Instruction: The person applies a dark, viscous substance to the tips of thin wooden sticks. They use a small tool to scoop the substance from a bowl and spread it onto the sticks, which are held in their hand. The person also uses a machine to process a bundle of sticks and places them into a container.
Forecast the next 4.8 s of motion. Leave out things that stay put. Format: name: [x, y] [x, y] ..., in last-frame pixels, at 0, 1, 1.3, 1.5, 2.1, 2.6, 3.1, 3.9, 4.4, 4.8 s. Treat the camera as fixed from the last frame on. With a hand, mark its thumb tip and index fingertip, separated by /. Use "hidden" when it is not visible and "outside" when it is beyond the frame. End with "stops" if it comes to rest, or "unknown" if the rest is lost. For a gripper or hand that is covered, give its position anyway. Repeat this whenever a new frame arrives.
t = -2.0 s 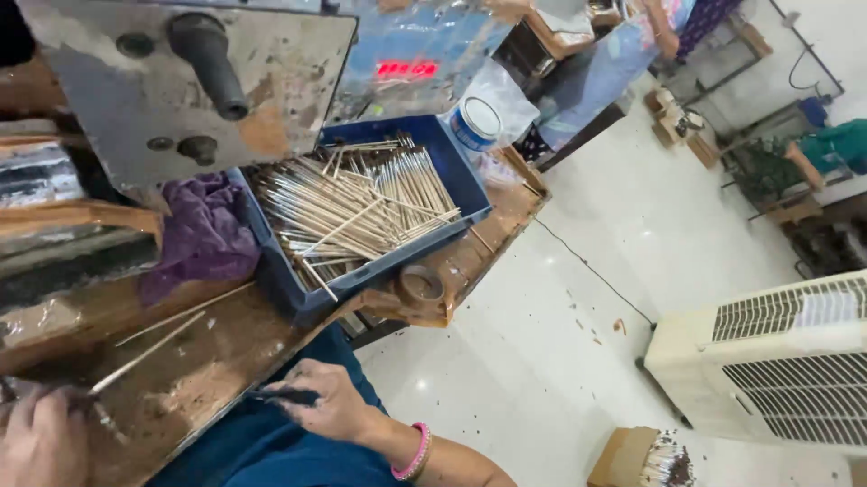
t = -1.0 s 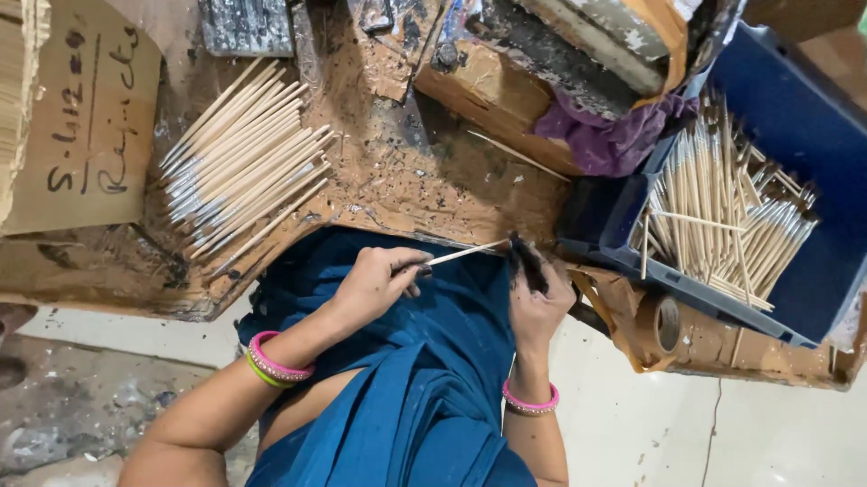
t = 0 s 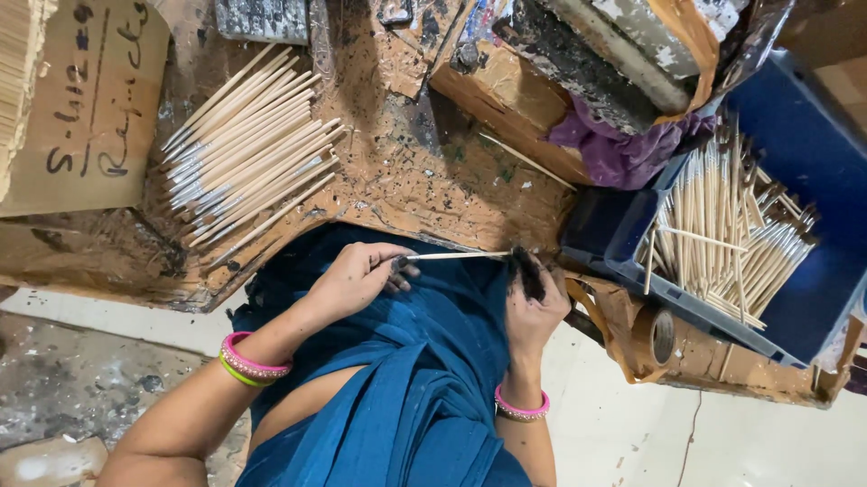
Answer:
thin wooden paintbrush: [455, 256] [466, 255] [467, 261] [478, 260] [473, 256] [469, 258] [478, 258] [471, 255] [278, 142] [251, 131]
small dark scraping tool: [527, 273] [488, 276] [514, 273] [471, 291] [467, 290] [516, 269] [462, 296] [512, 269] [532, 195] [536, 236]
left hand: [396, 261]/[416, 258] [408, 285]/[424, 268] [415, 286]/[429, 269] [415, 286]/[431, 268] [414, 281]/[429, 271] [413, 286]/[428, 271] [413, 287]/[427, 270] [407, 286]/[424, 266] [255, 212]/[242, 168] [449, 163]/[465, 145]
right hand: [518, 269]/[526, 252] [485, 273]/[491, 256] [505, 268]/[509, 251] [464, 286]/[467, 270] [465, 286]/[469, 271] [486, 274]/[493, 257] [468, 288]/[472, 268] [492, 270]/[499, 251] [530, 199]/[539, 176] [531, 240]/[534, 219]

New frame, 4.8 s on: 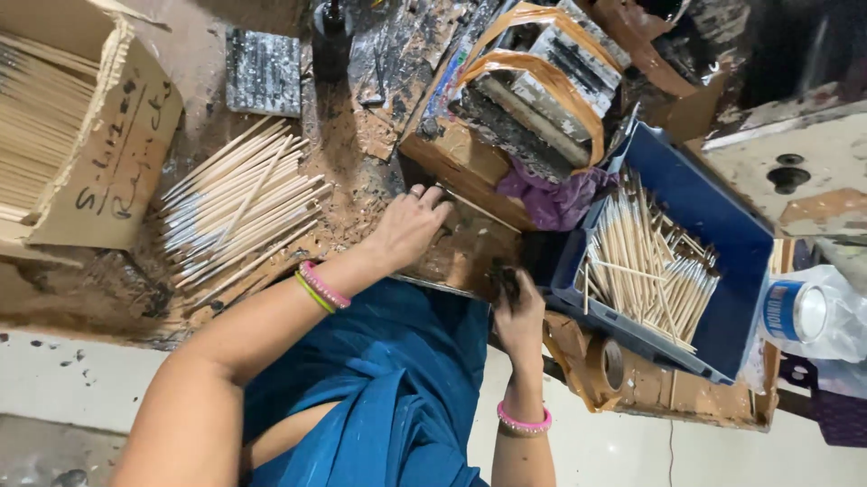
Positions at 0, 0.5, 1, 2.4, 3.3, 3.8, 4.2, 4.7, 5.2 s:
thin wooden paintbrush: [477, 207] [484, 240] [442, 298] hidden hidden hidden hidden hidden hidden
thin wooden paintbrush: hidden hidden hidden hidden hidden [402, 268] [419, 300] [418, 303] [421, 310]
small dark scraping tool: [507, 284] [522, 325] [479, 307] [457, 269] [469, 273] [484, 270] [481, 299] [490, 313] [494, 324]
left hand: [431, 223]/[444, 209] [430, 240]/[430, 234] [406, 316]/[410, 304] [236, 245]/[231, 234] [242, 228]/[228, 213] [360, 301]/[373, 283] [369, 311]/[385, 300] [349, 300]/[371, 290] [351, 304]/[372, 292]
right hand: [502, 288]/[504, 269] [516, 320]/[515, 306] [478, 313]/[485, 298] [460, 273]/[469, 258] [465, 270]/[472, 258] [473, 275]/[479, 267] [475, 288]/[474, 280] [487, 305]/[487, 296] [488, 314]/[489, 309]

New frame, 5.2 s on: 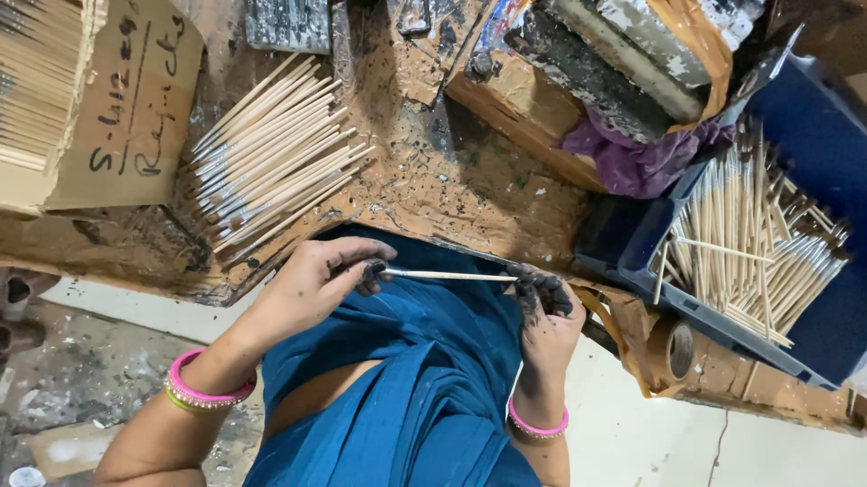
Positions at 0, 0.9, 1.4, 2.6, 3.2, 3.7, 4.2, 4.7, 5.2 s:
thin wooden paintbrush: [446, 276] [466, 272] [453, 244] [457, 246] [459, 243] [460, 251] [455, 251] [470, 240] [452, 245]
small dark scraping tool: [530, 295] [550, 289] [527, 276] [458, 279] [485, 254] [453, 283] [502, 251] [432, 275] [516, 239]
left hand: [367, 267]/[390, 255] [397, 287]/[412, 276] [399, 279]/[410, 274] [403, 283]/[415, 274] [408, 283]/[419, 279] [404, 286]/[413, 274] [405, 283]/[415, 273] [408, 280]/[419, 284] [395, 273]/[409, 273]
right hand: [523, 284]/[525, 278] [538, 279]/[542, 271] [509, 277]/[518, 256] [463, 276]/[453, 255] [487, 256]/[482, 227] [459, 279]/[450, 258] [494, 257]/[491, 233] [448, 284]/[438, 266] [506, 242]/[508, 220]

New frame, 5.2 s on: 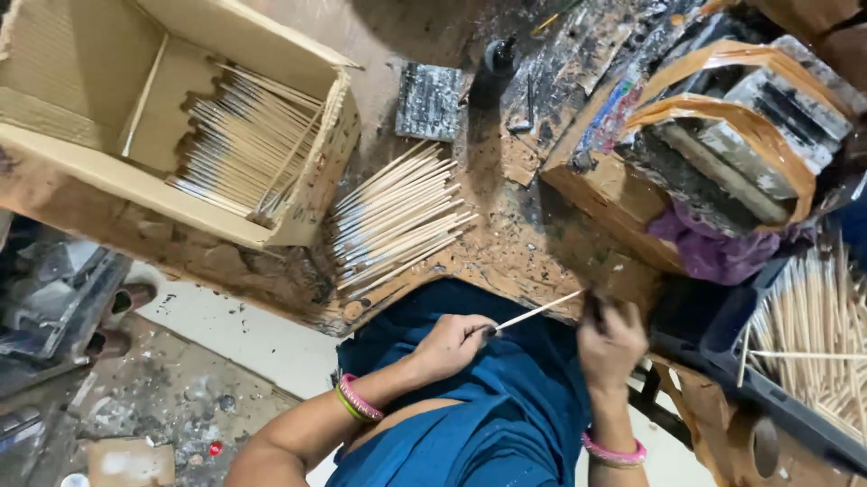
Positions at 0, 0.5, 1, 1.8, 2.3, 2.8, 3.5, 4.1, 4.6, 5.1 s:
small dark scraping tool: [595, 310] [599, 298] [595, 302] [761, 372] [748, 424] [738, 460] outside hidden hidden hidden
roll of brown tape: [755, 444] [755, 444] [755, 444] [755, 444] hidden hidden [703, 462] [811, 274] hidden hidden
left hand: [482, 333]/[493, 334] [380, 275]/[380, 264] [402, 248]/[396, 239] unknown
right hand: [584, 312]/[587, 292] [595, 304]/[599, 284] [585, 303]/[597, 284] [726, 357]/[794, 350] outside [724, 452]/[747, 449] outside [832, 281]/[859, 270] [829, 250]/[828, 242] [812, 261]/[831, 253]

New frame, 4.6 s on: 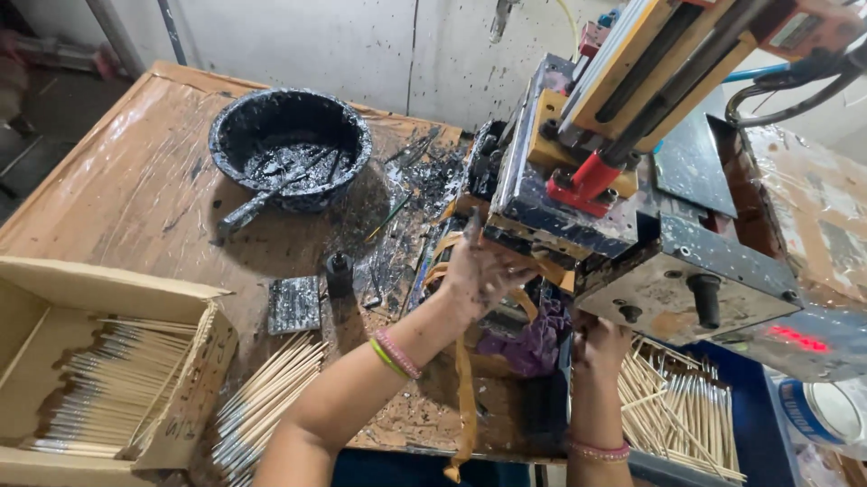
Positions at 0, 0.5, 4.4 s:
bundle of wooden paintbrushes: [268, 403] [268, 403] [272, 363]
left hand: [473, 214]/[514, 245] [435, 236]/[461, 229] [355, 458]/[356, 447]
right hand: [602, 304]/[601, 300] [596, 314]/[603, 306] [658, 365]/[733, 336]

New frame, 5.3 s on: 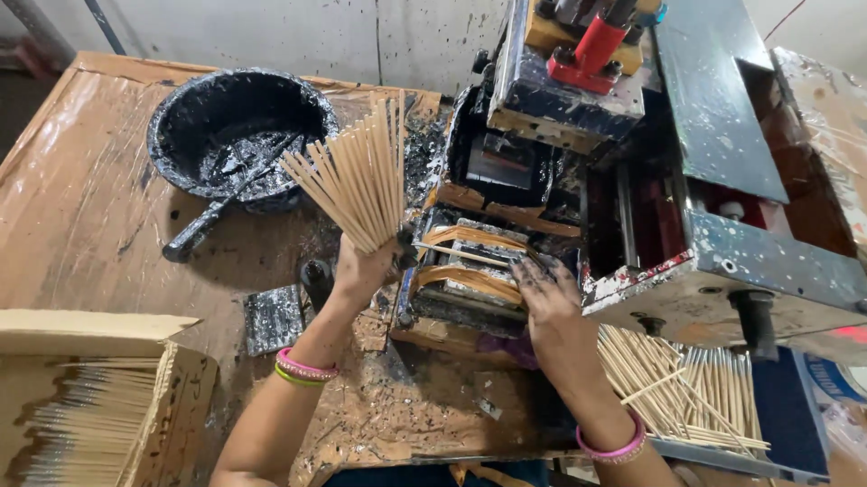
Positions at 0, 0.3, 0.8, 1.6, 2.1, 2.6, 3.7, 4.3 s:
bundle of wooden paintbrushes: [355, 183] [366, 178] [340, 197] [347, 241] [380, 174] [348, 214] [371, 178] [357, 192]
thin wooden paintbrush: hidden hidden hidden [466, 307] [462, 251] [479, 253] hidden hidden
left hand: [391, 241]/[393, 233] [395, 233]/[400, 223] [364, 239]/[369, 231] [378, 298]/[380, 270] [406, 238]/[411, 229] [387, 264]/[387, 242] [398, 238]/[398, 226] [391, 243]/[394, 234]
right hand: [534, 303]/[515, 267] [536, 302]/[529, 272] [542, 316]/[543, 300] [545, 339]/[533, 311] [549, 309]/[540, 277] [550, 304]/[546, 280] [541, 302]/[521, 276] [536, 297]/[533, 268]

